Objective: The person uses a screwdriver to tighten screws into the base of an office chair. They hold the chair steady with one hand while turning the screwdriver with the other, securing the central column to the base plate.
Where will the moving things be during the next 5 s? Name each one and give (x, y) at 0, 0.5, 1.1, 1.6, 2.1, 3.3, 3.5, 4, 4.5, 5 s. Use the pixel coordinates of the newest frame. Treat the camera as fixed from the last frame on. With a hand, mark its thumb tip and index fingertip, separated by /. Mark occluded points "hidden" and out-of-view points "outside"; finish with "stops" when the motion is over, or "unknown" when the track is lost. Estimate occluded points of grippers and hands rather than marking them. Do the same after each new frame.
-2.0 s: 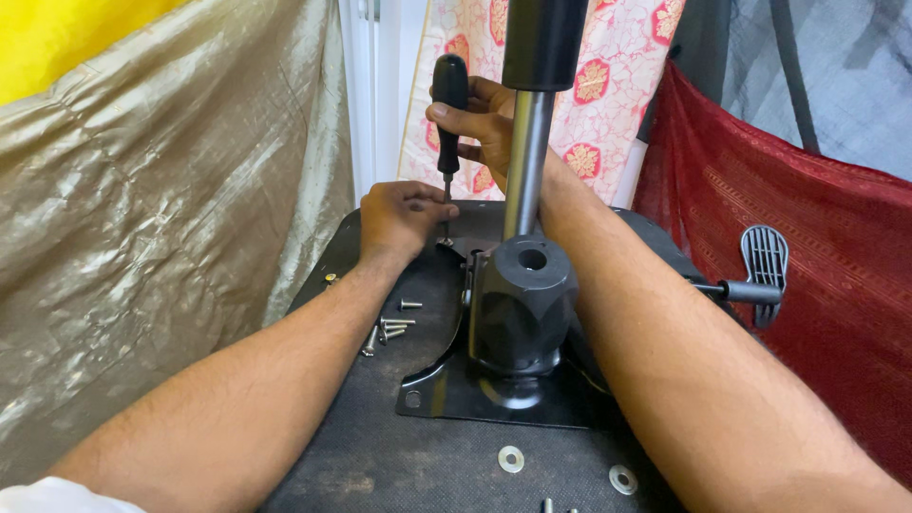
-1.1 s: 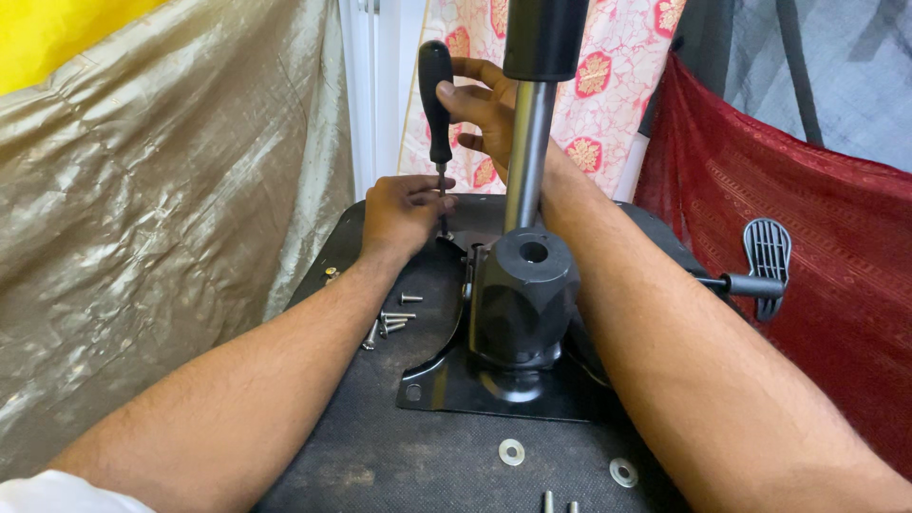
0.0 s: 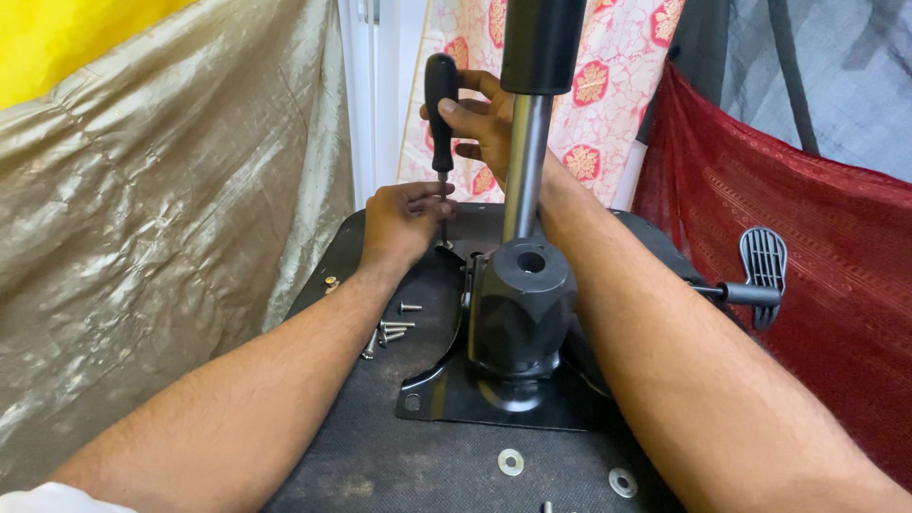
black-handled screwdriver: (442, 125) (451, 126) (453, 125) (453, 130) (454, 130) (448, 129) (444, 128) (437, 127) (448, 134) (463, 137)
left hand: (442, 208)/(447, 190) (455, 213)/(442, 204) (447, 211)/(444, 199) (449, 213)/(444, 201) (447, 215)/(446, 200) (458, 223)/(446, 216) (457, 222)/(444, 214) (443, 206)/(442, 189) (454, 216)/(440, 203) (438, 230)/(446, 221)
right hand: (441, 108)/(449, 79) (437, 113)/(448, 90) (440, 111)/(444, 86) (431, 122)/(442, 82) (434, 118)/(437, 86) (430, 121)/(432, 96) (429, 116)/(431, 99) (441, 106)/(432, 90) (436, 117)/(438, 88) (449, 113)/(457, 95)

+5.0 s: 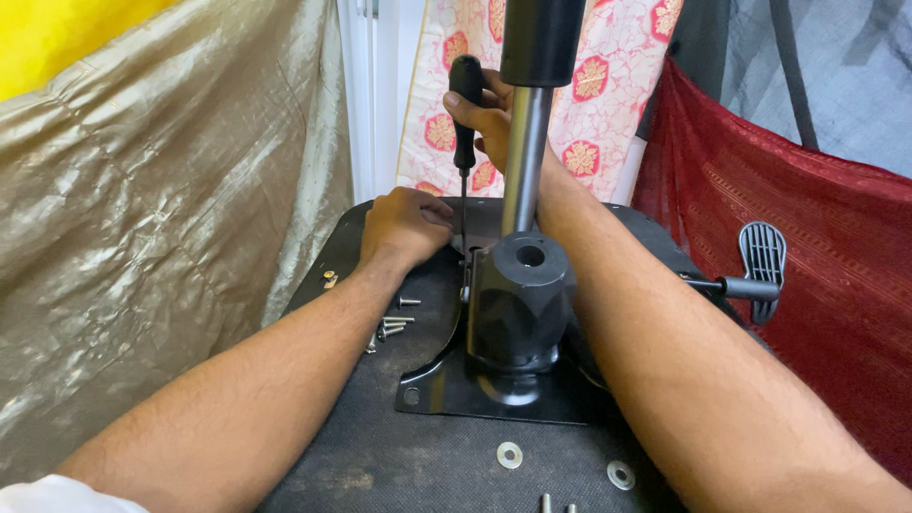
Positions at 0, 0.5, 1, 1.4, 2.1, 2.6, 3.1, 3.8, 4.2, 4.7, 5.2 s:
black-handled screwdriver: (465, 130) (478, 134) (483, 142) (484, 145) (484, 142) (484, 139) (482, 147) stops
left hand: (439, 224)/(447, 215) (446, 236)/(447, 225) (448, 234)/(441, 231) (442, 237)/(442, 225) (444, 233)/(440, 228) (446, 233)/(432, 227) (449, 242)/(444, 230) (445, 239)/(445, 226) (454, 236)/(433, 232) (442, 240)/(439, 228) (449, 235)/(432, 236)
right hand: (450, 106)/(459, 87) (463, 102)/(468, 99) (473, 105)/(472, 115) (473, 106)/(473, 125) (474, 104)/(475, 113) (472, 110)/(472, 128) (465, 134)/(470, 117) stops

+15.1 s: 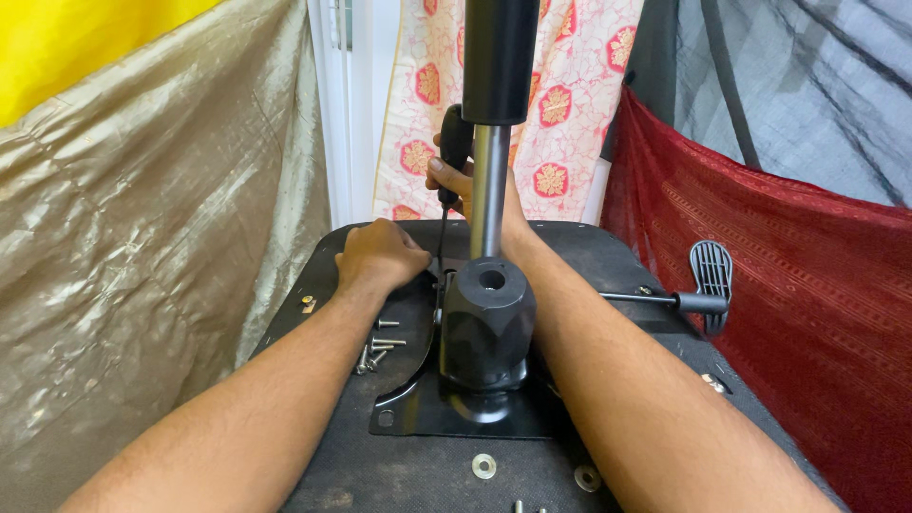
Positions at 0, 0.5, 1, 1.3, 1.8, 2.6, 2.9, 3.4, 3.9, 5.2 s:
black-handled screwdriver: (452, 174) (451, 174) (452, 173) (452, 173) (452, 173) (450, 172) (452, 176) (452, 173) (456, 172) (720, 204)
silver screw: hidden (430, 260) (432, 263) (431, 261) (422, 239) (378, 315) stops
flat metal washer: hidden hidden hidden hidden hidden (394, 253) (401, 277) (388, 300) stops
left hand: (423, 260)/(415, 256) (429, 255)/(411, 259) (420, 260)/(421, 254) (423, 253)/(414, 257) (424, 240)/(413, 248) (394, 251)/(400, 236) (394, 270)/(404, 263) (347, 233)/(366, 230) (439, 267)/(443, 243) (739, 379)/(705, 270)
right hand: (430, 163)/(438, 141) (430, 163)/(438, 144) (430, 162)/(440, 144) (429, 163)/(437, 142) (431, 162)/(439, 143) (429, 163)/(437, 144) (430, 165)/(438, 145) (430, 162)/(438, 143) (435, 163)/(443, 144) (693, 170)/(689, 162)

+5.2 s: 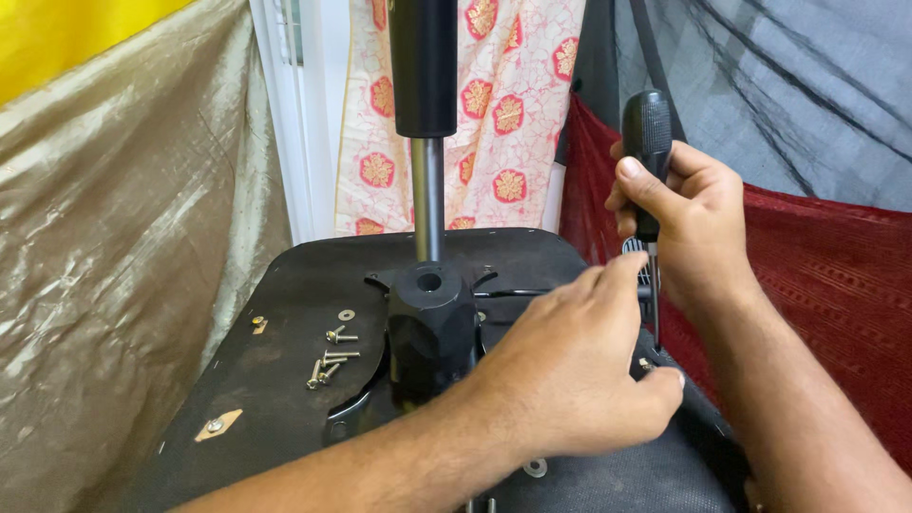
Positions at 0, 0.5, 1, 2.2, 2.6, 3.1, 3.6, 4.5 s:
black-handled screwdriver: (648, 200) (703, 219) (835, 184) (892, 313) (899, 316) (895, 318) (869, 315) (904, 314)
left hand: (665, 371)/(634, 265) (683, 427)/(625, 314) outside/(734, 444) (740, 487)/(753, 476) (740, 485)/(747, 472) (736, 487)/(741, 471) (739, 496)/(747, 473) (727, 492)/(739, 476)
right hand: (620, 167)/(618, 159) (685, 183)/(680, 175) (849, 118)/(812, 113) (871, 281)/(888, 221) (872, 283)/(898, 224) outside/(865, 278) outside/(852, 335) outside

